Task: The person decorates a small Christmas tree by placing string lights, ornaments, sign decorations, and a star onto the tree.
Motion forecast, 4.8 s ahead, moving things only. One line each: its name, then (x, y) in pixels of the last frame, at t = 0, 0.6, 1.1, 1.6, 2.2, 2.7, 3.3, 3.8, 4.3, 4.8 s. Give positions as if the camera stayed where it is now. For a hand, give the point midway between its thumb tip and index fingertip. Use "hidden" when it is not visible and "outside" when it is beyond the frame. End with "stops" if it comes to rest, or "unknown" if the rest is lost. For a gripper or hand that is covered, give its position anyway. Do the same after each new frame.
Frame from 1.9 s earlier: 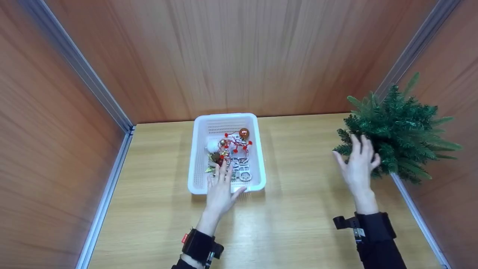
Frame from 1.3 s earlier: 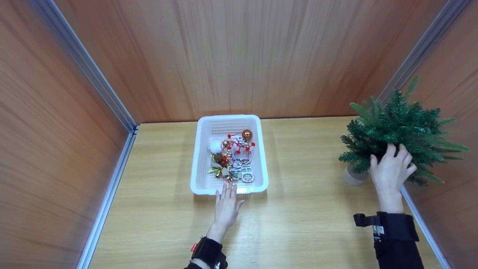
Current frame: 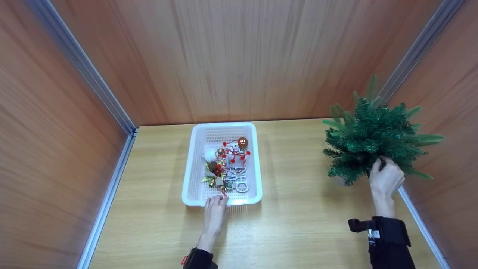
small green Christmas tree: (371, 139) (343, 134) (317, 133) (304, 133) stops
left hand: (225, 202) (226, 202) (226, 202) (226, 202) (227, 202) (228, 203) (229, 166) (229, 161) (227, 165) (223, 160)
right hand: (377, 157) (349, 151) (325, 147) (313, 146) (312, 147) (313, 149) (317, 154) stops

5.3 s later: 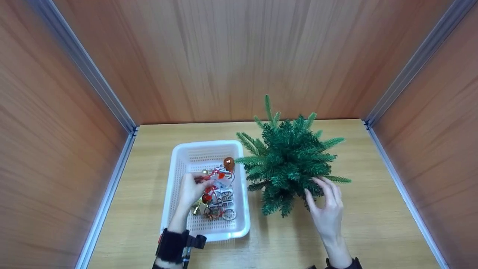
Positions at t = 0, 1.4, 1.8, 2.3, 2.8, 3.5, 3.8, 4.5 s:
red string lights with clear battery box: (217, 183) (245, 215) (255, 202) (269, 214) (271, 216) (271, 221) (272, 220) (254, 200)
left hand: (208, 180) (220, 200) (201, 192) (152, 185) (148, 185) (206, 195) (253, 215) (232, 196)
right hand: (306, 185) (276, 214) (305, 207) (351, 200) (381, 191) (340, 174) (334, 172) (312, 198)

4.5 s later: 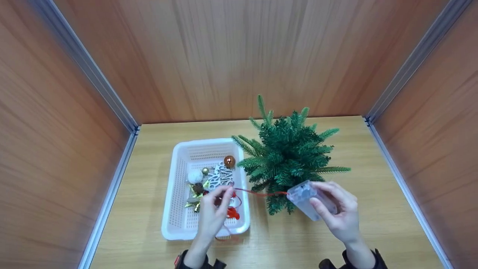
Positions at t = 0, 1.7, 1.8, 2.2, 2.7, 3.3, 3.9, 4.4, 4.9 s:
red string lights with clear battery box: (250, 194) (260, 200) (260, 203) (248, 206) (231, 214) (238, 210) (236, 210) (238, 212) (245, 211)
left hand: (230, 191) (142, 175) (146, 174) (173, 173) (203, 176) (217, 172) (217, 168) (222, 169) (232, 173)

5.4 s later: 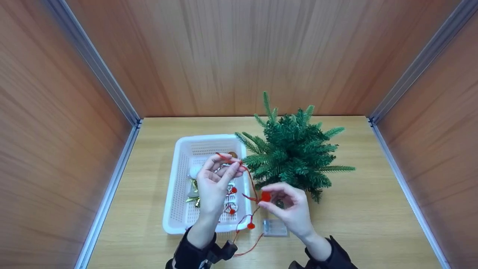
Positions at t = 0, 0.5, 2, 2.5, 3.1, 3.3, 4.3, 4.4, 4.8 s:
red string lights with clear battery box: (254, 209) (255, 204) (255, 212) (248, 217) (240, 208) (239, 209) (234, 215) (231, 217) (230, 232)
left hand: (231, 161) (203, 151) (245, 183) (263, 195) (236, 180) (233, 183) (221, 187) (216, 187) (181, 183)
right hand: (258, 197) (274, 209) (272, 181) (265, 187) (272, 235) (273, 243) (281, 240) (290, 245) (329, 232)

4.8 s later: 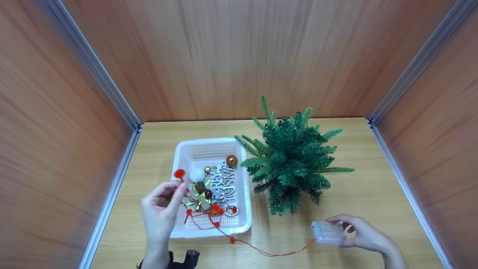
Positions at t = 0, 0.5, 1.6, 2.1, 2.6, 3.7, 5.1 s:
red string lights with clear battery box: (230, 235) (234, 211) (220, 191) (215, 183) (209, 177) (241, 215) (240, 178)
left hand: (181, 186) (135, 165) (123, 133) (82, 125) (74, 133) (193, 173) (237, 176)
right hand: (329, 234) (337, 211) (325, 185) (330, 194) (325, 194) (333, 201) (314, 186)

